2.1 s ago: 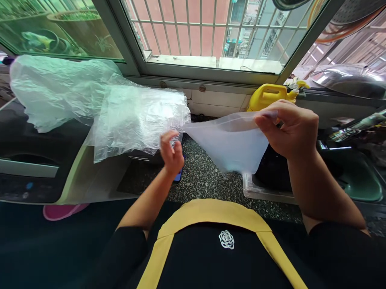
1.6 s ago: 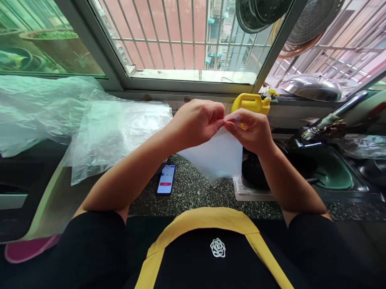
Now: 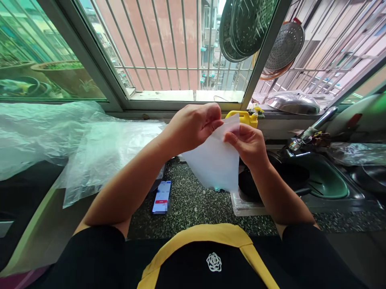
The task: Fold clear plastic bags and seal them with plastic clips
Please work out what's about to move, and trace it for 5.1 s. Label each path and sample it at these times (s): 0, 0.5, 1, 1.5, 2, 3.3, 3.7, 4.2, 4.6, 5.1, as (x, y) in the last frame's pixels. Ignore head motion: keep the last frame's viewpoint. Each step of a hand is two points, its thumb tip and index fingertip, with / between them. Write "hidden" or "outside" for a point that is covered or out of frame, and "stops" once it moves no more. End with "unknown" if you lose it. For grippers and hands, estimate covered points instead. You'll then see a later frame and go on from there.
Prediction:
translucent plastic bag: (216, 158) (220, 154) (226, 164) (215, 178) (216, 177) (208, 168) (215, 153) (216, 146) (203, 150) (201, 162)
left hand: (222, 123)/(217, 124) (187, 139)/(189, 136) (186, 147)/(191, 148) (213, 147)/(209, 148) (219, 151)/(216, 140) (204, 138)/(200, 143) (208, 164)/(209, 152) (206, 185)/(204, 189) (187, 164)/(189, 148) (182, 100)/(196, 115)
right hand: (224, 133)/(224, 136) (242, 136)/(244, 137) (273, 146)/(262, 155) (227, 137)/(218, 148) unknown

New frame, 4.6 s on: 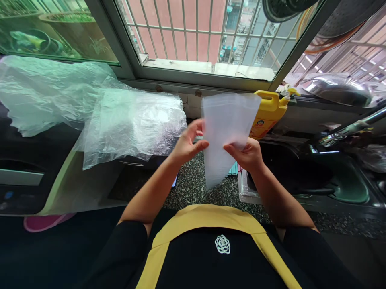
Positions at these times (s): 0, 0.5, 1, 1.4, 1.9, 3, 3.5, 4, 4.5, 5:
translucent plastic bag: (226, 131) (223, 144) (218, 141) (216, 137) (218, 146) (228, 147) (247, 146) (219, 177) (211, 175) (209, 173)
left hand: (209, 145)/(210, 127) (214, 61)/(225, 87) (244, 98)/(236, 101) (259, 80)/(234, 89) (251, 102)/(240, 102) (227, 140)/(223, 140) (213, 156)/(214, 153) (207, 192)/(208, 190) (210, 163)/(208, 168) (205, 160)/(203, 163)
right hand: (224, 146)/(228, 152) (223, 146)/(230, 153) (223, 165)/(225, 171) (220, 182)/(221, 185) (225, 191)/(222, 179) (243, 129)/(240, 130) (243, 147)/(245, 149) (224, 172)/(226, 178) (214, 175)/(213, 172) (213, 192)/(213, 196)

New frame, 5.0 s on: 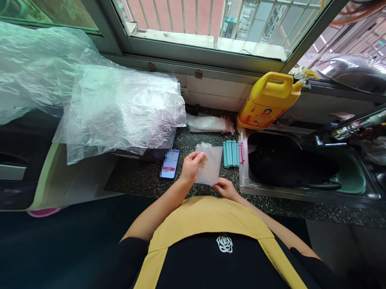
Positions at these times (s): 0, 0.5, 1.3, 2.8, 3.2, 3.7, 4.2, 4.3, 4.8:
translucent plastic bag: (209, 165) (211, 162) (209, 167) (210, 164) (212, 169) (218, 170) (214, 167) stops
left hand: (206, 153)/(204, 156) (206, 151)/(204, 155) (190, 160)/(186, 158) (205, 161)/(203, 163) (209, 165)/(206, 169) (212, 171)/(209, 176) (210, 166)/(208, 170) (210, 167)/(208, 170) (205, 165)/(203, 170)
right hand: (213, 184)/(213, 187) (215, 180)/(214, 179) (213, 158)/(216, 162) (216, 161)/(220, 168) (218, 156)/(221, 162) (212, 160)/(215, 162) (216, 159)/(216, 161) (220, 163)/(221, 166) (238, 155)/(237, 157)

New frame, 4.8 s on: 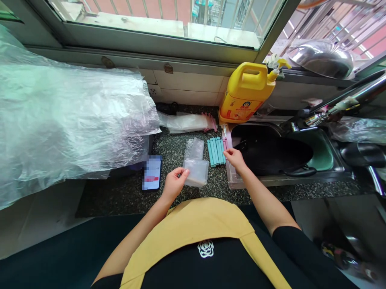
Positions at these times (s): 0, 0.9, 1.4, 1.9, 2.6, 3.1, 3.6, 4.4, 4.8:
teal sealing clip: (223, 150) (223, 150) (223, 150) (223, 150) (216, 168) (204, 184) (180, 182) (177, 179) (173, 182)
left hand: (189, 171)/(188, 176) (188, 167)/(186, 169) (187, 167)/(185, 169) (187, 165)/(185, 168) (190, 166)/(187, 168) (190, 167)/(188, 169) (190, 166)/(188, 169) (187, 166)/(188, 168) (186, 162)/(185, 171)
right hand: (223, 152)/(222, 154) (227, 152)/(229, 154) (221, 144)/(222, 144) (220, 142)/(222, 142) (218, 139)/(221, 145) (209, 147)/(210, 153) (203, 164)/(199, 157) (200, 167)/(194, 161) (196, 170)/(193, 165)

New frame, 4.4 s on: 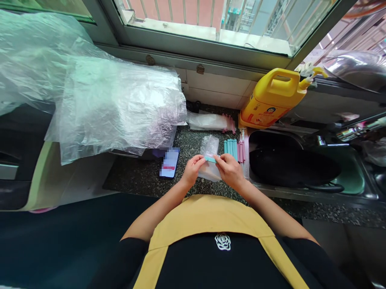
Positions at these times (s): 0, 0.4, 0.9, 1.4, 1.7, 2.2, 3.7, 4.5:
translucent plastic bag: (210, 170) (208, 171) (208, 171) (207, 171) (207, 171) (206, 171) (200, 168) (213, 165)
teal sealing clip: (211, 160) (209, 162) (209, 163) (208, 162) (208, 163) (207, 163) (209, 162) (246, 164)
left hand: (206, 159)/(205, 161) (206, 156)/(202, 164) (201, 155)/(200, 163) (202, 153)/(200, 162) (201, 152)/(201, 161) (200, 153)/(200, 160) (193, 149)/(194, 157) (201, 149)/(203, 157)
right hand: (217, 163)/(211, 156) (213, 165)/(210, 160) (215, 166)/(215, 165) (215, 167)/(213, 166) (214, 166)/(213, 165) (213, 166)/(213, 166) (217, 166)/(215, 161) (261, 166)/(261, 163)

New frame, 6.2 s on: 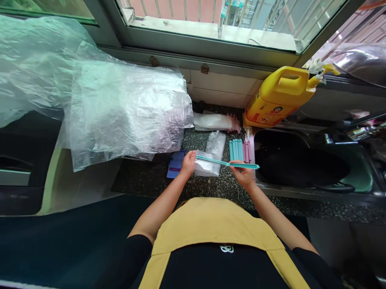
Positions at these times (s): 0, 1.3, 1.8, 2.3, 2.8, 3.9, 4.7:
translucent plastic bag: (207, 165) (219, 168) (222, 162) stops
teal sealing clip: (228, 164) (232, 163) (238, 160) (247, 156) (239, 160) stops
left hand: (196, 150)/(195, 158) (218, 155)/(213, 157) (216, 161)/(213, 163) (216, 157)/(210, 163) (214, 151)/(208, 157) (216, 154)/(211, 154) (218, 161)/(215, 160)
right hand: (230, 166)/(229, 164) (232, 165)/(231, 162) (237, 162)/(236, 160) (246, 157)/(247, 156) (238, 162)/(238, 160) (237, 163)/(236, 161) (237, 165)/(232, 158)

